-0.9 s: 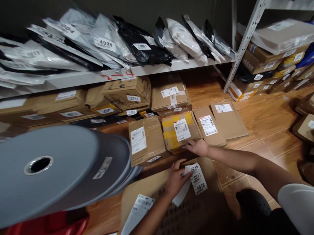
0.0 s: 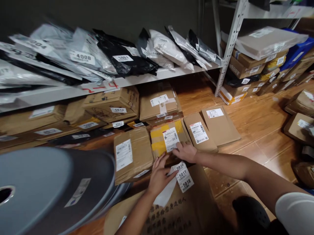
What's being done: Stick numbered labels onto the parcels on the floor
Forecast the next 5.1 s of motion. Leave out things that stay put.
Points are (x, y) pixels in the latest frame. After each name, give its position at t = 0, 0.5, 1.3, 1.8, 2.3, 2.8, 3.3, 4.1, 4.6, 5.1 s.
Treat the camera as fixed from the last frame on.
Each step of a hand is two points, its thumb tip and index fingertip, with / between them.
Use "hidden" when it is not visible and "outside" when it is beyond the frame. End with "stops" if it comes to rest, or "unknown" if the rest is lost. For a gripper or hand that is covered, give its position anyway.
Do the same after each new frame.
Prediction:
strip of numbered labels: (182, 180) (198, 177) (207, 170) (211, 196) (213, 192) (226, 157) (228, 150) (227, 142) (213, 185) outside
white sticker numbered 5016: (179, 167) (193, 165) (204, 156) (208, 179) (211, 156) hidden hidden hidden hidden (214, 155)
white sticker numbered 5017: (182, 175) (202, 175) (209, 165) (212, 190) (214, 183) (225, 152) (227, 141) (225, 136) (230, 143) (229, 145)
left hand: (177, 169)/(169, 177) (199, 166)/(197, 165) (207, 161)/(205, 157) (211, 184)/(208, 186) (213, 189)/(209, 189) (227, 155)/(224, 155) (228, 140)/(226, 148) (228, 141)/(225, 142) unknown
right hand: (177, 151)/(175, 151) (195, 163)/(194, 163) (205, 151)/(204, 152) (211, 176)/(211, 174) (209, 156)/(211, 160) (228, 152)/(226, 151) (229, 140)/(228, 141) (227, 131)/(226, 133) (230, 143)/(231, 146) (229, 145)/(233, 145)

